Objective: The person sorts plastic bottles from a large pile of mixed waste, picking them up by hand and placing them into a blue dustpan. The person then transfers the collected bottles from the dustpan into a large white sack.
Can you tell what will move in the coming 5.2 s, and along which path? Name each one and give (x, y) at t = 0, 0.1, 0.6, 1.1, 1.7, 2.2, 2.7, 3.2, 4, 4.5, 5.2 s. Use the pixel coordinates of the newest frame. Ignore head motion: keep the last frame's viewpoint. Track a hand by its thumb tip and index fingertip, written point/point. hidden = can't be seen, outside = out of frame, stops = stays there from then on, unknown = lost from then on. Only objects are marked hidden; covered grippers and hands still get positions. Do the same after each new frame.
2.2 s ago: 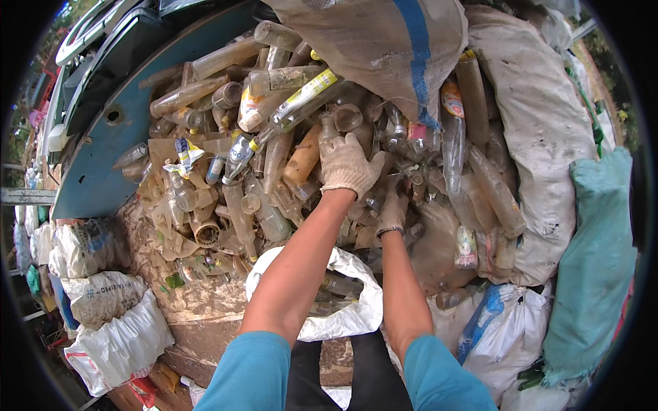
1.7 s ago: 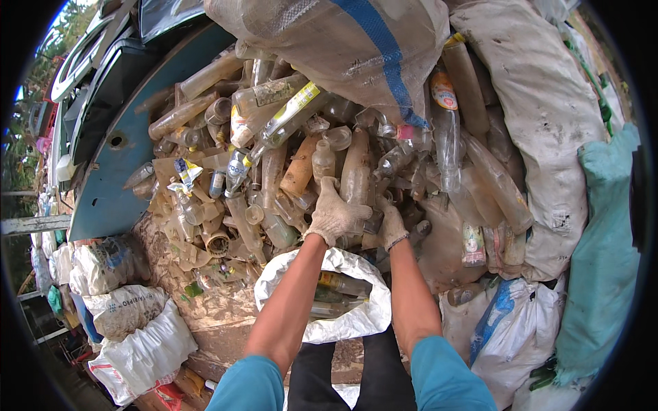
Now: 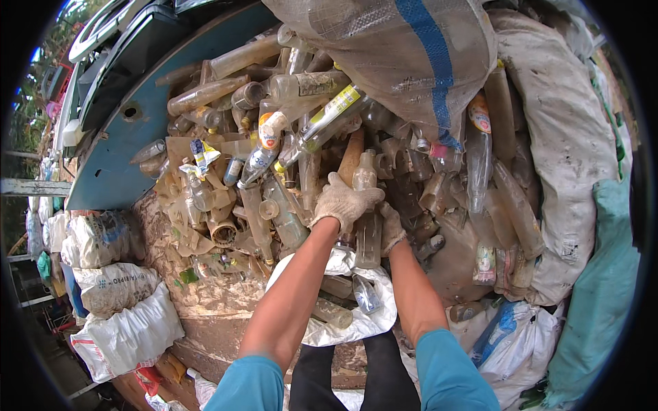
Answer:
white woven sack with rolled rim: (331, 296) (331, 296) (331, 296) (331, 296) (309, 320) (314, 317) (325, 320) stops
bunch of clear and brownish bottles: (362, 200) (359, 219) (351, 300) (316, 313) (316, 313) (316, 313) (316, 313) (316, 313) hidden hidden hidden
small dusty tapered bottle: hidden hidden (361, 221) (361, 221) (361, 221) (361, 221) (362, 219) (407, 208) (397, 178) (364, 273) hidden
clear bottle with dark blue label: hidden (366, 166) (366, 166) (366, 166) (366, 166) (366, 166) (366, 166) (363, 164) (375, 171) (334, 282) hidden
left hand: (381, 193)/(333, 178) (378, 234)/(333, 211) (346, 315)/(367, 307) (319, 328)/(289, 328) (282, 364)/(276, 358) (293, 363)/(286, 358) (317, 256)/(303, 230) (371, 181)/(354, 150) (397, 164)/(388, 139) (341, 285)/(338, 248) (332, 162)/(300, 131)
right hand: (377, 201)/(364, 198) (373, 232)/(358, 226) (355, 311)/(347, 291) (373, 268)/(387, 260) (366, 304)/(373, 306) (370, 295)/(377, 293) (356, 227)/(385, 221) (393, 221)/(405, 204) (408, 167)/(389, 164) (363, 283)/(352, 262) (477, 177)/(506, 167)

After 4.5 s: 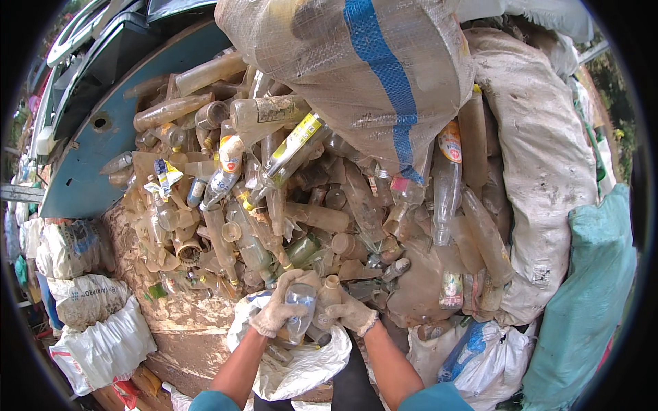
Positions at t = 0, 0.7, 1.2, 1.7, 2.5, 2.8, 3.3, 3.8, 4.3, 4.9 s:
white woven sack with rolled rim: (291, 347) (291, 347) (291, 347) (291, 347) (291, 347) (291, 347) (291, 347) (283, 347) (271, 356) (275, 338)
long yellow-label bottle bunched with a dusty bottle: (290, 149) (290, 149) (296, 157) (262, 225) (292, 343) (298, 331) (282, 346) (262, 363) (262, 363) hidden
tall clear bottle with orange label: (447, 182) (447, 182) (446, 172) (437, 177) (332, 357) (292, 374) (234, 383) (197, 399) (197, 399) hidden
left hand: (304, 313)/(301, 275) (294, 190)/(262, 157) (284, 206)/(265, 176) (292, 259)/(281, 244) (272, 364)/(267, 351) (288, 351)/(274, 320) (262, 361)/(241, 337) (244, 358)/(236, 352) (225, 356)/(213, 348) (300, 299)/(295, 286)
right hand: (326, 311)/(316, 289) (444, 209)/(476, 197) (426, 193)/(461, 173) (424, 173)/(441, 171) (369, 350)/(369, 314) (346, 367)/(342, 342) (282, 347)/(281, 328) (334, 364)/(338, 357) (327, 377)/(330, 371) (332, 301)/(349, 285)

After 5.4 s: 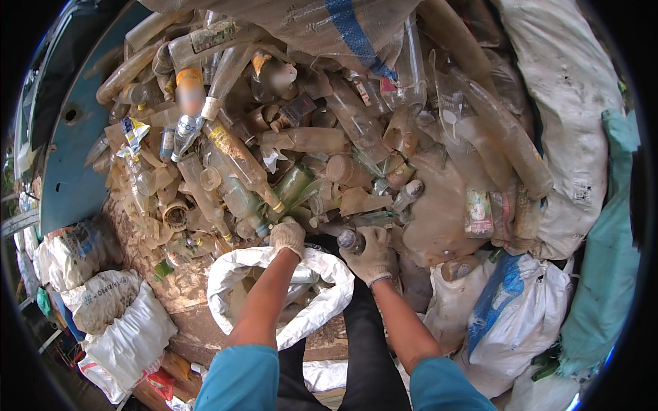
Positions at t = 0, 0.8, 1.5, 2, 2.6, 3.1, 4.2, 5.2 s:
white woven sack with rolled rim: (281, 295) (281, 295) (281, 295) (281, 295) (281, 295) (281, 295) (288, 316) (281, 293)
small dark bottle with blue label: (351, 241) (400, 193) (369, 195) (374, 188) (377, 184) (360, 214) hidden hidden
small dusty clear bottle: hidden (360, 175) (358, 186) (343, 206) (351, 209) (334, 241) hidden hidden
short dusty clear jar: hidden hidden hidden hidden hidden hidden (327, 203) (346, 199)
left hand: (294, 230)/(289, 229) (356, 193)/(344, 177) (357, 199)/(354, 161) (361, 204)/(353, 159) (365, 206)/(350, 164) (350, 264)/(312, 207) (252, 348)/(245, 337) (331, 195)/(318, 214)
right hand: (346, 250)/(362, 228) (382, 189)/(408, 195) (373, 193)/(369, 194) (366, 193)/(356, 188) (373, 192)/(359, 185) (352, 243)/(344, 218) (337, 325)/(338, 312) (377, 172)/(380, 175)

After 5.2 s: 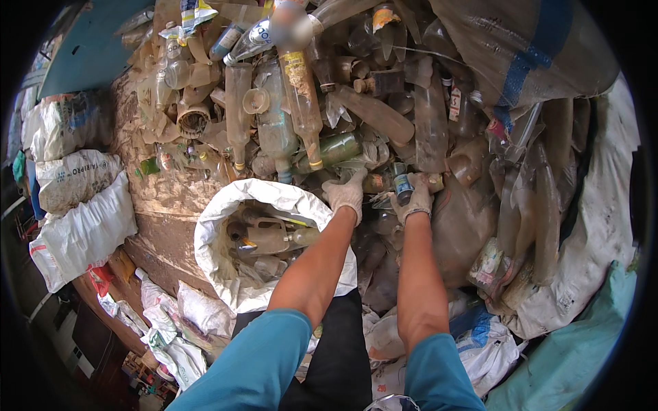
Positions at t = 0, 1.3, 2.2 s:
white woven sack with rolled rim: (269, 245) (288, 252) (279, 256)
short dusty clear jar: (372, 183) (271, 209) (271, 209)
left hand: (364, 173)/(339, 183) (326, 315)/(317, 301) (389, 230)/(376, 200)
right hand: (414, 174)/(413, 177) (299, 269)/(312, 235) (398, 234)/(395, 243)

